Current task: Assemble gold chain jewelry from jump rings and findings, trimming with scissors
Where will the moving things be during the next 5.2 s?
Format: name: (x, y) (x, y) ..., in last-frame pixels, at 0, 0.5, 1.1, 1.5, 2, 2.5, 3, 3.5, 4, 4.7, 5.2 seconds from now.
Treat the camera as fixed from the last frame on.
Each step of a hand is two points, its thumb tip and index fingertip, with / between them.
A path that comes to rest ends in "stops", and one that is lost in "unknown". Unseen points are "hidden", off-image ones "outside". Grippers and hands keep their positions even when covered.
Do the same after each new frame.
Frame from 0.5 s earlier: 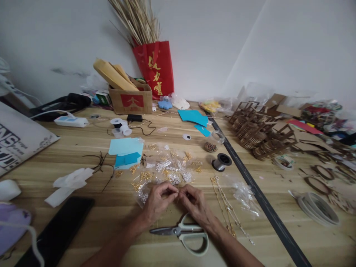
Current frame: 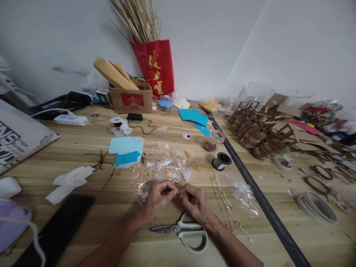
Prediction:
left hand: (177, 192)/(176, 196) (178, 189)/(176, 193) (177, 190)/(177, 195) (178, 190)/(178, 195) (180, 197)/(180, 193) (179, 190)/(178, 191) (178, 189)/(181, 190) (177, 190)/(177, 185) (178, 189)/(175, 194) stops
right hand: (179, 194)/(181, 201) (178, 195)/(179, 199) (178, 195)/(179, 198) (178, 194)/(181, 199) (179, 193)/(182, 198) (178, 193)/(178, 198) (178, 194)/(174, 198) (178, 193)/(175, 197) stops

